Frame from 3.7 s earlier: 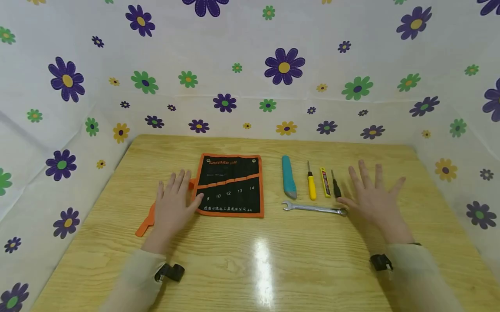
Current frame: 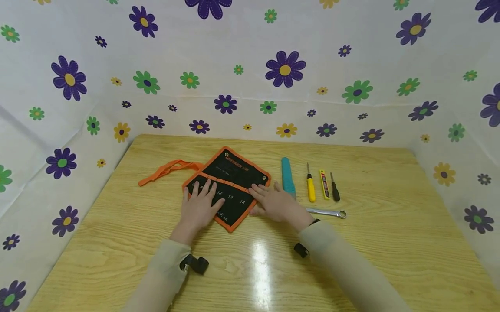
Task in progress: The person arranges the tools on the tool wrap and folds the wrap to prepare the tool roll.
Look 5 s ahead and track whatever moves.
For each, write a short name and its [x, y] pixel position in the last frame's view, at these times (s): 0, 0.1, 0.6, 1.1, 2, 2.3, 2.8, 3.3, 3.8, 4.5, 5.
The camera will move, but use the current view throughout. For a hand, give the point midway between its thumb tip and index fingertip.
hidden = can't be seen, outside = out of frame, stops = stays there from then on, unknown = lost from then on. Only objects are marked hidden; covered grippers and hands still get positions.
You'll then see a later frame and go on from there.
right hand: [250, 199] [250, 201] [244, 211] [240, 218] [236, 220] [236, 221] [238, 220] [244, 217] [273, 192] [283, 189] [285, 188]

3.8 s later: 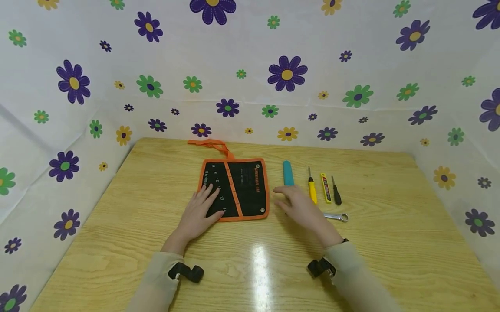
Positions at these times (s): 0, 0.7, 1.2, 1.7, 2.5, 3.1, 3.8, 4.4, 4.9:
teal utility knife: [288, 177] [288, 180] [289, 179] [292, 177] [297, 179] [286, 188] [274, 197] [268, 203] [266, 206]
right hand: [275, 195] [285, 191] [287, 191] [294, 181] [310, 172] [305, 180] [295, 187] [290, 192] [283, 197]

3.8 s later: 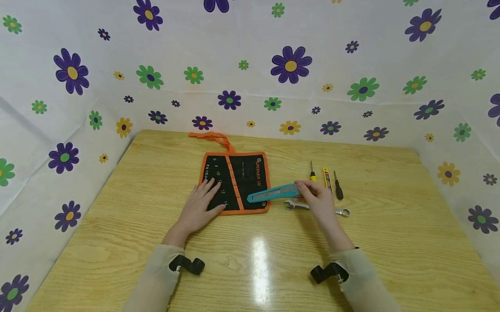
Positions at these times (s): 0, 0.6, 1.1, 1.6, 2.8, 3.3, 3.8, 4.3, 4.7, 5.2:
teal utility knife: [276, 192] [270, 198] [267, 201] [262, 203] [252, 204] [249, 204] stops
right hand: [297, 182] [291, 187] [285, 192] [280, 198] [269, 201] [264, 201] [260, 201] [259, 201] [266, 200] [294, 200]

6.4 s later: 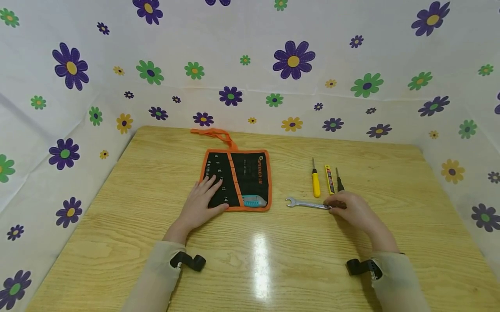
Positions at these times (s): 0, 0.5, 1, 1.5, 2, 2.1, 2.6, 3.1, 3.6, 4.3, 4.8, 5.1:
silver combination wrench: [318, 205] [318, 206] [317, 208] [317, 208] [311, 202] [307, 200] [285, 193] [275, 189] [271, 188] [261, 189] [251, 189] [248, 188]
right hand: [326, 205] [326, 206] [327, 208] [326, 208] [318, 201] [314, 200] [293, 192] [281, 187] [276, 186] [268, 187] [257, 187] [253, 187]

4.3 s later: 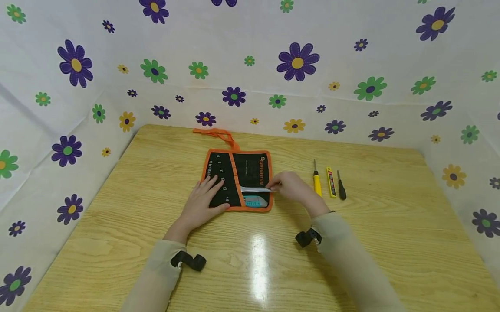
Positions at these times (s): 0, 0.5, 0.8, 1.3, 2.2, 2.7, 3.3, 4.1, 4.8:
silver combination wrench: [263, 190] [253, 189] [250, 189] [249, 190] [255, 192] [248, 189] stops
right hand: [270, 188] [259, 187] [254, 187] [255, 190] [273, 191] [263, 188] [262, 187] [281, 184] [316, 179]

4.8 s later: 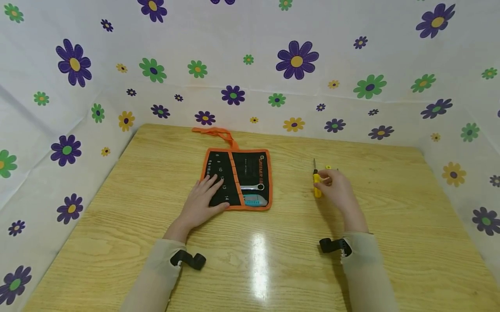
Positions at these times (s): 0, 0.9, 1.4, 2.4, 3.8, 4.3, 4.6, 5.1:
yellow-handled screwdriver: [316, 179] [314, 177] [304, 174] [269, 174] [248, 177] [243, 178] [241, 178] [239, 177]
right hand: [316, 177] [312, 179] [308, 174] [278, 167] [254, 176] [250, 175] [247, 176] [246, 176]

